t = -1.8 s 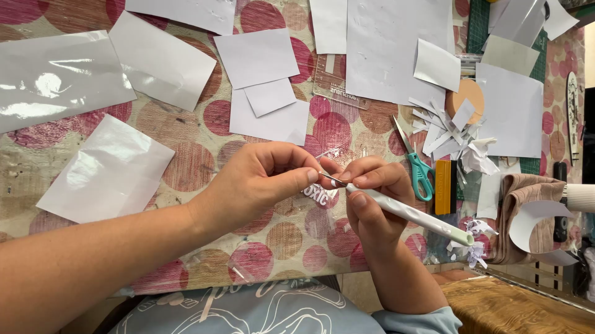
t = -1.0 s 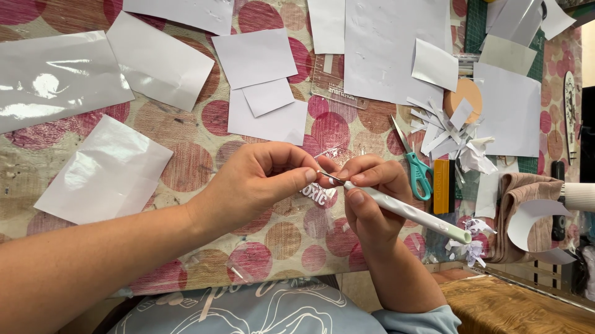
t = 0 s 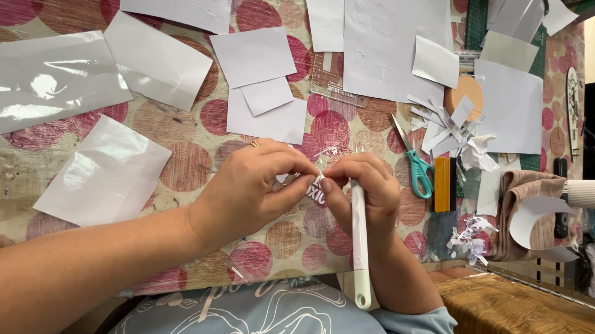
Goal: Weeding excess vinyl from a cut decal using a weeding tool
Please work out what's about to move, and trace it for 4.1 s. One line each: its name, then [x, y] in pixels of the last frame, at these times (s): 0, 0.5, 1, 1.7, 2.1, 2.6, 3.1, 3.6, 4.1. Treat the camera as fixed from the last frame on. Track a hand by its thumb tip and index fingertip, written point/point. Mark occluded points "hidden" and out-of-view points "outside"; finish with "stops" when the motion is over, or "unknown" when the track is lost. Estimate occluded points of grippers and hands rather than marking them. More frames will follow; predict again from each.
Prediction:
white weeding tool: [360, 237] [358, 237] [406, 245] [499, 297] [495, 290] [493, 307] [497, 306] [502, 316] [504, 321]
clear sheet with white Toxic Detail decal: [311, 181] [312, 177] [318, 182] [323, 176] [316, 177] [314, 177] stops
left hand: [313, 183]/[315, 174] [313, 186]/[316, 179] [311, 186]/[313, 178] [301, 183]/[306, 177] [292, 183]/[298, 177] [289, 181]/[294, 174] [288, 179]/[292, 173] stops
right hand: [323, 179]/[328, 173] [321, 179]/[327, 183] [368, 178]/[370, 179] [475, 267]/[473, 265] [470, 260]/[471, 259] [467, 266]/[471, 269] [475, 268]/[475, 264] [476, 277]/[476, 277] [474, 286]/[476, 284]

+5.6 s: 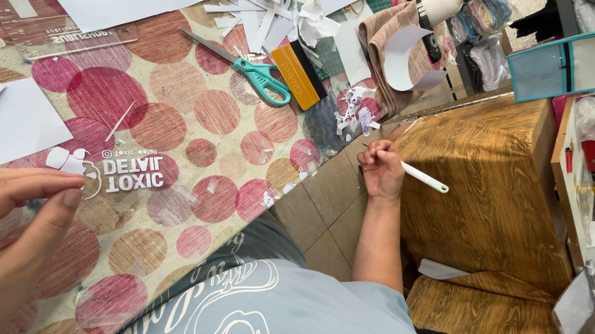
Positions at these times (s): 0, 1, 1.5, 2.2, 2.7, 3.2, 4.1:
white weeding tool: [412, 172] [412, 176] [410, 180] [412, 178] [400, 160] [459, 175] [232, 140]
clear sheet with white Toxic Detail decal: [113, 171] [113, 171] [113, 171] [113, 172] [108, 177] [94, 186] [88, 180]
left hand: [74, 195]/[79, 184] [76, 194]/[80, 183] [77, 194]/[81, 183] [77, 194]/[82, 184] [81, 197]/[81, 187] [77, 204]/[78, 192] [76, 200]/[96, 188]
right hand: [378, 154]/[379, 153] [376, 154]/[380, 152] [383, 151]/[375, 147] [372, 155]/[379, 137] [379, 144]/[368, 156] [438, 147]/[425, 155] [190, 160]/[185, 146]

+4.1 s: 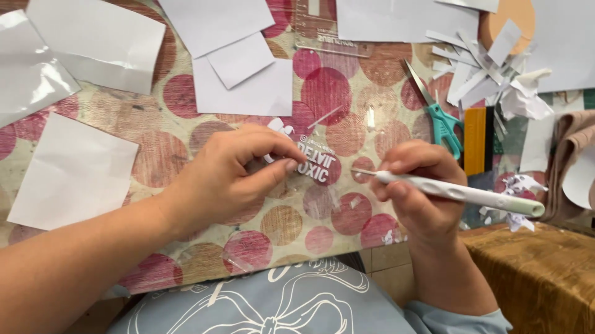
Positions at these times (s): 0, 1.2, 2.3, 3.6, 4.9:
white weeding tool: [451, 190] [396, 162] [396, 161] [397, 161] [391, 162]
right hand: [396, 185]/[396, 170] [352, 166]/[352, 153] stops

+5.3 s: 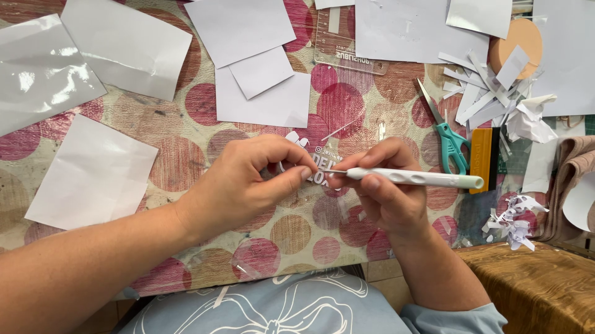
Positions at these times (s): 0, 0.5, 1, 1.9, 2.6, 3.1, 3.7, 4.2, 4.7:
white weeding tool: [409, 177] [430, 157] [420, 158] [428, 175] stops
left hand: [306, 172]/[315, 174] [295, 181]/[288, 159] [286, 174]/[292, 158] [296, 214]/[317, 203] [300, 238]/[308, 230] [305, 232]/[310, 223] [304, 223]/[310, 218] stops
right hand: [368, 181]/[368, 165] [394, 165]/[390, 149] [385, 162]/[390, 154] [388, 182]/[395, 174] [393, 181]/[399, 171] [383, 177]/[391, 167] stops

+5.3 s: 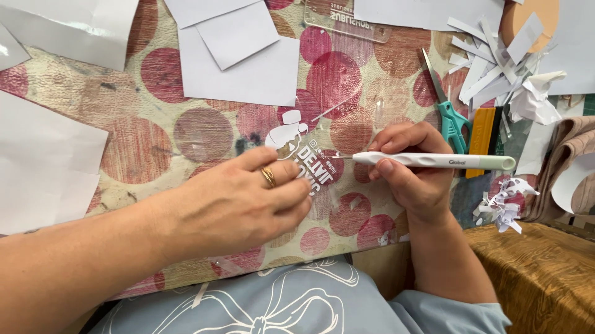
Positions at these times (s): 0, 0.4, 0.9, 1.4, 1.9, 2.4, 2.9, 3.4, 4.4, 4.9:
white weeding tool: [426, 161] [413, 148] [409, 149] [413, 146] [422, 146] [423, 145] [423, 150] [427, 144] [421, 143] [422, 150]
clear sheet with white Toxic Detail decal: [301, 156] [306, 154] [305, 154] [306, 156] [314, 167] [309, 172] [301, 178] [290, 177] [280, 174] [280, 174]
left hand: [274, 214]/[307, 202] [285, 194]/[301, 181] [284, 190]/[295, 181] [285, 194]/[295, 184] [282, 200]/[302, 192] [295, 209]/[299, 201] [292, 214]/[292, 199] [254, 208]/[267, 210] outside unknown
right hand: [382, 160]/[390, 152] [369, 151]/[381, 142] [368, 151]/[378, 142] [375, 149]/[384, 140] [381, 151]/[387, 141] [387, 146]/[392, 140] [387, 151]/[388, 146] [392, 145]/[394, 142] [388, 148]/[391, 142] [389, 153]/[391, 146]

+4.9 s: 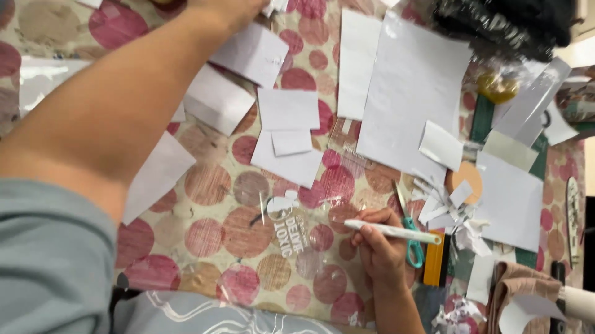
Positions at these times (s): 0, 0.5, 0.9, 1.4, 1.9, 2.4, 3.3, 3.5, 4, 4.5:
white weeding tool: [389, 231] [392, 233] [401, 239] [398, 245] [416, 259] [431, 263] [431, 258] [434, 257] [383, 234] [359, 227]
clear sheet with white Toxic Detail decal: [286, 225] [286, 225] [288, 220] [297, 219] [297, 225] [306, 190] [305, 194] [294, 201] [287, 223] [287, 228]
right hand: [366, 228]/[368, 225] [368, 229]/[371, 225] [372, 234]/[377, 231] [373, 237]/[378, 231] [399, 249]/[401, 243] [417, 253]/[422, 245] [418, 250]/[421, 241] [421, 250]/[424, 241] [357, 227]/[362, 226] [330, 225]/[338, 221]

